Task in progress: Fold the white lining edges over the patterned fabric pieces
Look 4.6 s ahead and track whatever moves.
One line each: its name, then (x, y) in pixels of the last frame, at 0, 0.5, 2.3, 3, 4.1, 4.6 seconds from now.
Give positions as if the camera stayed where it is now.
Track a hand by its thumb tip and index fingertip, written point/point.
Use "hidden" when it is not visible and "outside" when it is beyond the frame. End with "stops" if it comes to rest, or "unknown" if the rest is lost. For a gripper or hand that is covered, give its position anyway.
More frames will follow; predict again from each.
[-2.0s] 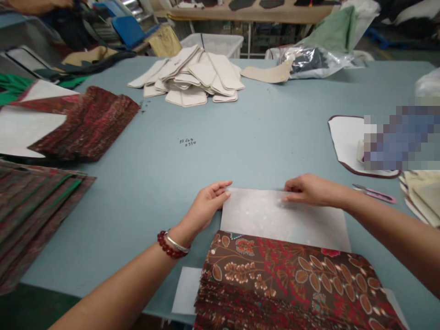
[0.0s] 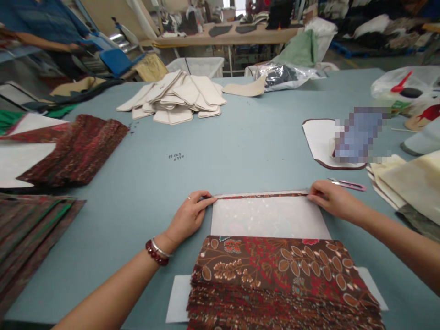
floral fabric piece with white lining: (267, 216) (276, 269) (274, 260) (274, 260) (274, 260) hidden
floral fabric piece with white lining: hidden (261, 217) (258, 217) (263, 220) (267, 216) (278, 264)
left hand: (205, 204)/(216, 197) (235, 284)/(246, 245) (218, 198)/(218, 190) (220, 203)/(232, 200) (208, 206)/(220, 200) (231, 280)/(240, 241)

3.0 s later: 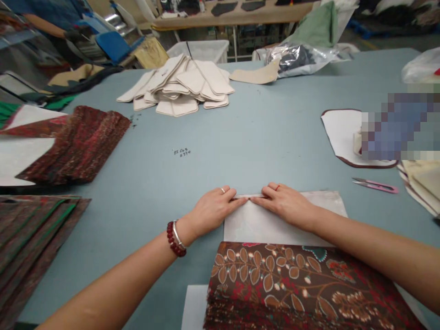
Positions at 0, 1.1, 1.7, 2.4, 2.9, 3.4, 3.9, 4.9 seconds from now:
floral fabric piece with white lining: (280, 225) (283, 219) (301, 276) (295, 272) stops
floral fabric piece with white lining: hidden hidden (286, 221) (292, 209) (280, 230) (285, 220) (278, 223) (284, 219)
left hand: (234, 206)/(246, 202) (220, 209)/(233, 203) (252, 298)/(261, 253) (237, 214)/(234, 224) (234, 209)/(233, 207) (232, 199)/(233, 191) (229, 203)/(237, 203) (219, 208)/(231, 204)
right hand: (265, 205)/(253, 201) (332, 195)/(335, 198) (320, 260)/(331, 269) (252, 228)/(250, 230) (232, 215)/(228, 199) unknown

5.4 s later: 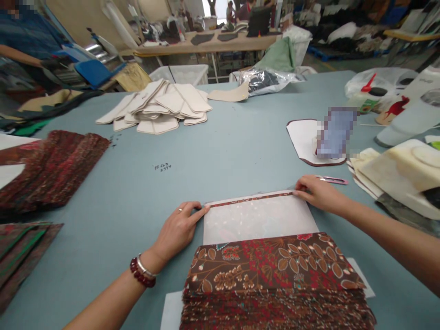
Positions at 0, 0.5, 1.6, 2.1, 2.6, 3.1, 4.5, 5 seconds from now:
floral fabric piece with white lining: (259, 218) (274, 265) hidden hidden hidden (259, 262) hidden hidden
floral fabric piece with white lining: hidden (256, 219) (259, 203) (230, 202) (219, 207) (246, 224) (251, 214) (250, 233)
left hand: (195, 218)/(210, 208) (224, 278)/(232, 244) (205, 207)/(212, 212) unknown
right hand: (299, 190)/(300, 193) (300, 252)/(315, 259) (226, 232)/(221, 230) (259, 207)/(261, 203) unknown

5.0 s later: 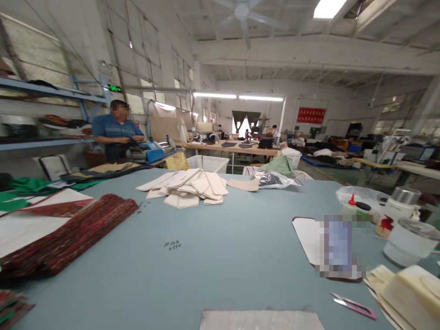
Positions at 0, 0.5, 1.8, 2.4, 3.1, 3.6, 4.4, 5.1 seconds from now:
floral fabric piece with white lining: (261, 321) outside outside outside outside outside outside outside

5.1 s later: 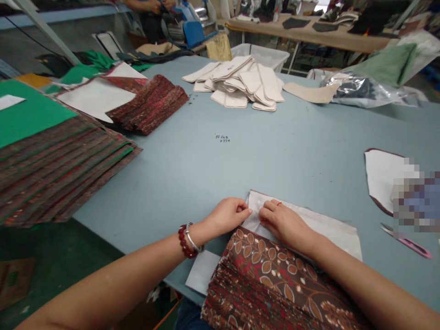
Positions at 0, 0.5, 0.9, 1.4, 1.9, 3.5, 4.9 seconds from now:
floral fabric piece with white lining: (309, 225) (292, 235) (300, 231) (290, 230) (290, 231) (299, 277) (303, 280)
floral fabric piece with white lining: hidden hidden hidden hidden hidden (307, 233) (299, 231)
left hand: (252, 212)/(246, 218) (261, 201)/(259, 203) (257, 195)/(256, 196) (254, 193)/(260, 197) (259, 202)/(267, 203) (253, 215)/(260, 215) (286, 208)/(295, 208)
right hand: (263, 221)/(263, 225) (259, 206)/(256, 190) unknown

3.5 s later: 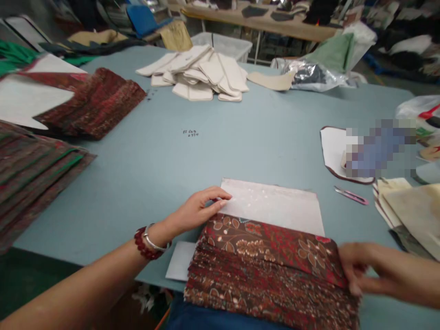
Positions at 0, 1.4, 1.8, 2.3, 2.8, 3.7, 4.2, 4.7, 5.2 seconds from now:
floral fabric piece with white lining: (272, 205) (270, 207) (270, 209) (266, 208) (271, 249) (267, 249) stops
floral fabric piece with white lining: hidden hidden hidden hidden (276, 205) (274, 199) (263, 208) (269, 206) (262, 206)
left hand: (222, 201)/(230, 200) (256, 190)/(264, 188) (256, 193)/(266, 190) (224, 185)/(231, 185) (236, 210)/(243, 202) (227, 196)/(222, 205) (230, 184)/(230, 187) (229, 181)/(230, 177) (225, 183)/(230, 185)
right hand: (340, 277)/(352, 282) (289, 197)/(279, 190) (290, 199)/(278, 196) (297, 194)/(298, 199) (331, 299)/(337, 306) (238, 207)/(236, 207) (229, 187)/(226, 177) (278, 189)/(281, 191) (266, 189)/(256, 189)

